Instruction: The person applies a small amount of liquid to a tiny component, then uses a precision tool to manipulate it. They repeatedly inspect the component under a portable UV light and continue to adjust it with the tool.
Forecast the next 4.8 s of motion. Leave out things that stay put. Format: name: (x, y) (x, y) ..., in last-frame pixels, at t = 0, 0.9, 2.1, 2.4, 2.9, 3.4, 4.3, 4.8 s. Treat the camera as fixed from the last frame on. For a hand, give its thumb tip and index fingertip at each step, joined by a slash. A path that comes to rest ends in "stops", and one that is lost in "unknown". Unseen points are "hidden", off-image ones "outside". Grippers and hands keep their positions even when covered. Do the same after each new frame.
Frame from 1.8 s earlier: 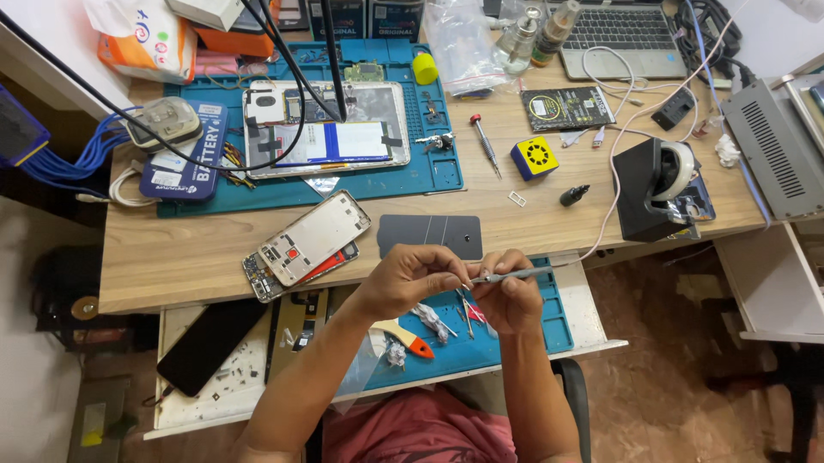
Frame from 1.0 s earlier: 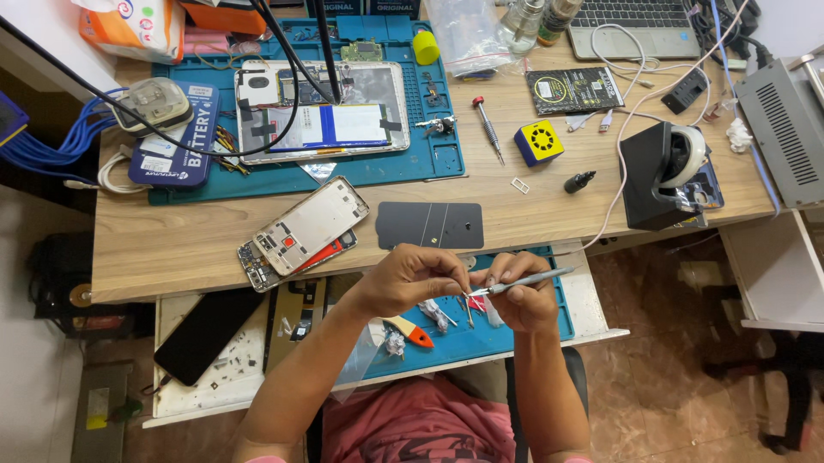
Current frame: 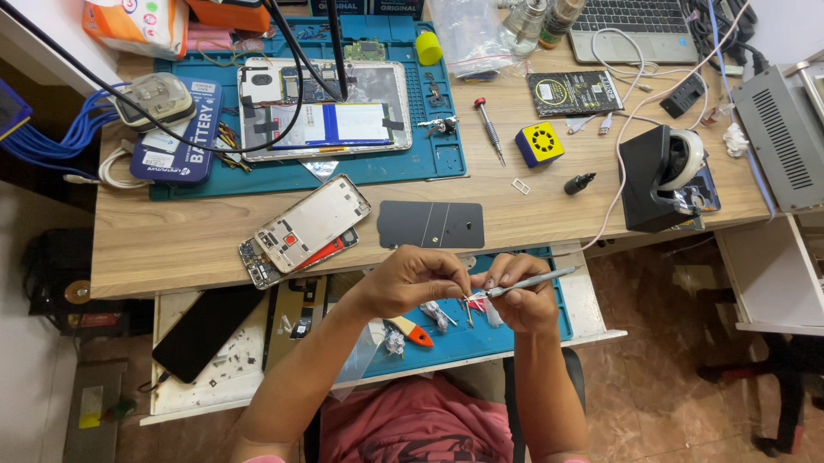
gray metal precision knife: (524, 283) (528, 282) (513, 283) (512, 284) (512, 283) (513, 283) (519, 291) (470, 355)
tiny metal phone component: (469, 295) (469, 298) (467, 295) (467, 294) (467, 294) (465, 295) (469, 266) (477, 158)
left hand: (464, 290)/(469, 292) (464, 293)/(469, 295) (465, 288)/(469, 290) (466, 288)/(470, 290) (464, 289)/(468, 291) (461, 289)/(467, 290) (460, 263)/(461, 259) (469, 166)/(462, 156)
right hand: (509, 297)/(507, 286) (520, 293)/(515, 283) (513, 280)/(492, 287) (511, 280)/(491, 287) (511, 280)/(493, 287) (509, 279)/(492, 287) (513, 284)/(501, 297) (444, 327)/(444, 322)

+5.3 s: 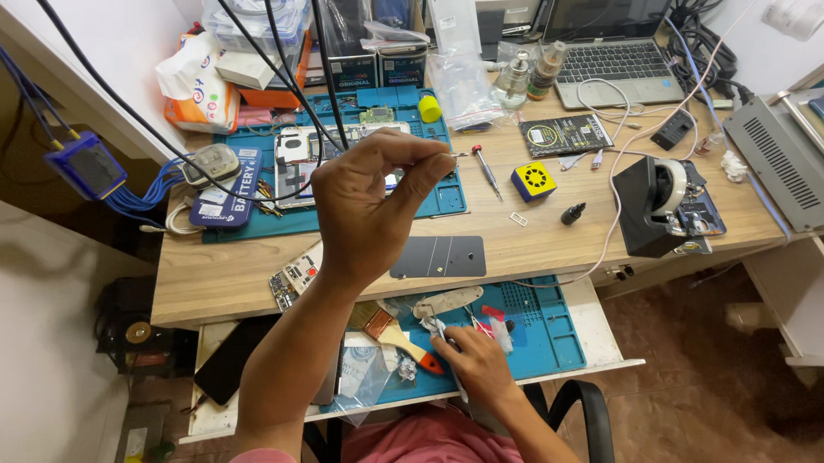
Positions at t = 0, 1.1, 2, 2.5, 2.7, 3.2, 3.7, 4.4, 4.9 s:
gray metal precision knife: (451, 361) (441, 334) stops
yellow and blue UV lamp: (533, 181) (533, 181) (477, 272) (459, 262) (450, 270) stops
tiny metal phone component: (458, 154) (435, 249) (428, 268) (439, 282) stops
left hand: (449, 163)/(442, 155) (428, 250)/(430, 250) (426, 269)/(424, 268) (439, 284)/(438, 284) stops
right hand: (446, 344)/(436, 339) (542, 234)/(550, 229) (477, 299)/(478, 262) (483, 271)/(457, 241) (473, 279)/(447, 249) (470, 284)/(446, 246) stops

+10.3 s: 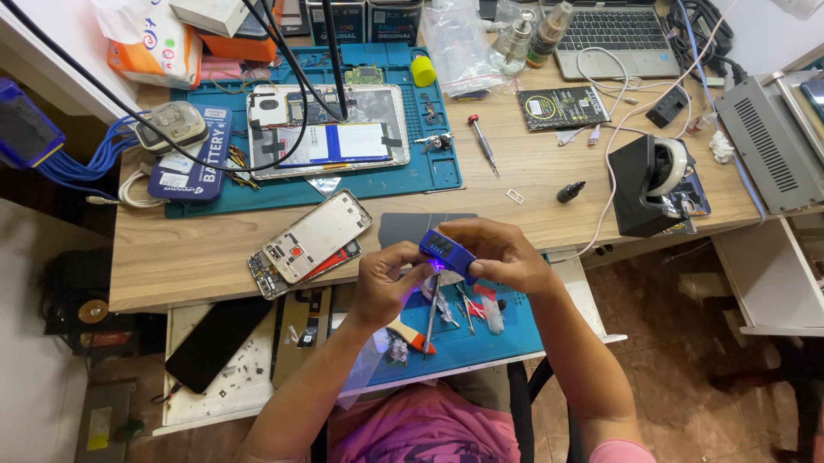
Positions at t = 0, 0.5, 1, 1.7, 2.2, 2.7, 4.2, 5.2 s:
yellow and blue UV lamp: (449, 253) (450, 255) (449, 255) (448, 255) (448, 256) (448, 256) (451, 256) (514, 193)
right hand: (470, 268)/(443, 228) (472, 271)/(444, 228) (469, 273)/(444, 228) (470, 276)/(444, 227) (469, 276)/(443, 228) (469, 274)/(443, 228) (470, 274)/(444, 227) (506, 203)/(522, 166)

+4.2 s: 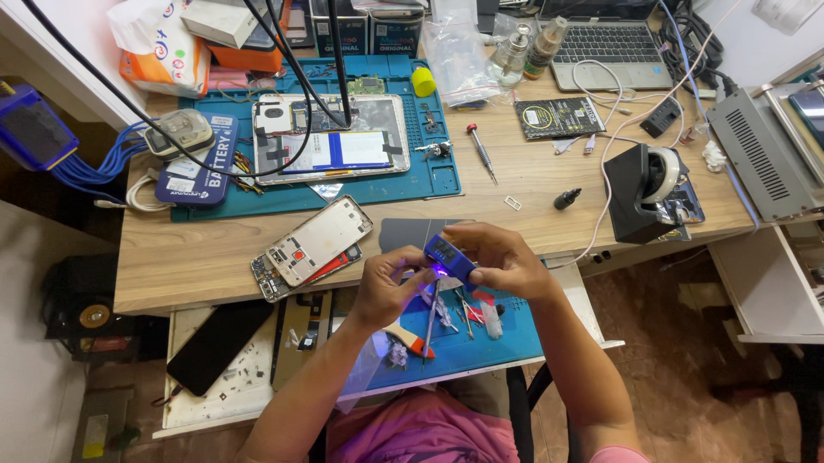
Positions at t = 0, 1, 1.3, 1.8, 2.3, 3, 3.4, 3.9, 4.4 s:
yellow and blue UV lamp: (452, 260) (514, 201) (531, 159) (539, 161) stops
tiny metal phone component: (438, 270) (440, 267) (441, 269) (444, 279) (457, 290) (456, 288) (457, 289) (459, 292) (460, 295)
left hand: (440, 271)/(439, 268) (434, 268)/(436, 263) (436, 268)/(437, 263) (442, 276)/(445, 273) (452, 291)/(453, 285) (451, 289)/(453, 284) (456, 293)/(457, 278) (459, 295)/(456, 290) (459, 295)/(458, 291)
right hand: (470, 278)/(446, 232) (506, 211)/(522, 175) (521, 173)/(535, 146) (463, 281)/(460, 258) (452, 295)/(460, 288) (457, 290)/(456, 289) (460, 288)/(461, 287) (460, 294)/(462, 291) (461, 298)/(464, 296)

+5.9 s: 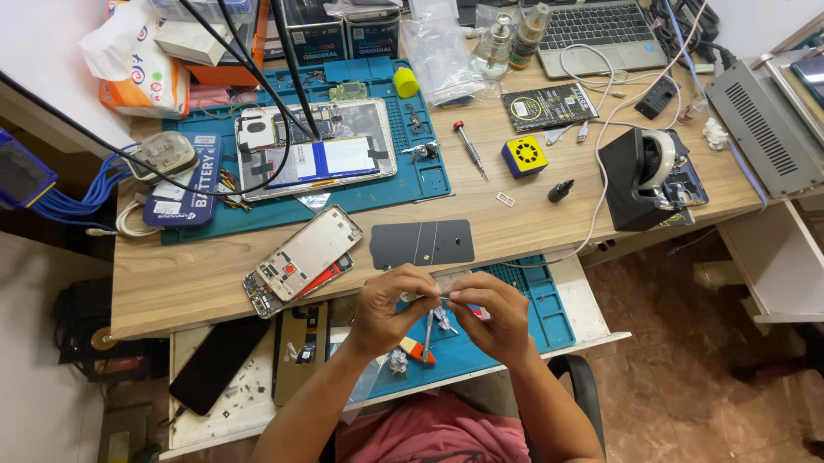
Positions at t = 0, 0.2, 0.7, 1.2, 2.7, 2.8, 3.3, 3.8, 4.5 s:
gray metal precision knife: (429, 327) (429, 327) (429, 327) (429, 327) (429, 327) (429, 327) (429, 327) (435, 335) (532, 290)
tiny metal phone component: (443, 297) (444, 297) (442, 296) (442, 295) (447, 289) (446, 288) (428, 277) (427, 276) (435, 273)
left hand: (441, 298)/(438, 296) (443, 299)/(439, 296) (445, 300)/(443, 289) (439, 296)/(441, 292) (443, 294)/(446, 286) (442, 292)/(445, 286) (424, 275)/(424, 276) (423, 274)/(424, 274) (428, 274)/(431, 273)
right hand: (446, 300)/(445, 295) (445, 303)/(446, 296) (448, 298)/(445, 294) (445, 308)/(444, 298) (453, 285)/(449, 287) (452, 283)/(448, 283) (459, 305)/(458, 306) (429, 337)/(433, 339) (541, 290)/(542, 287)

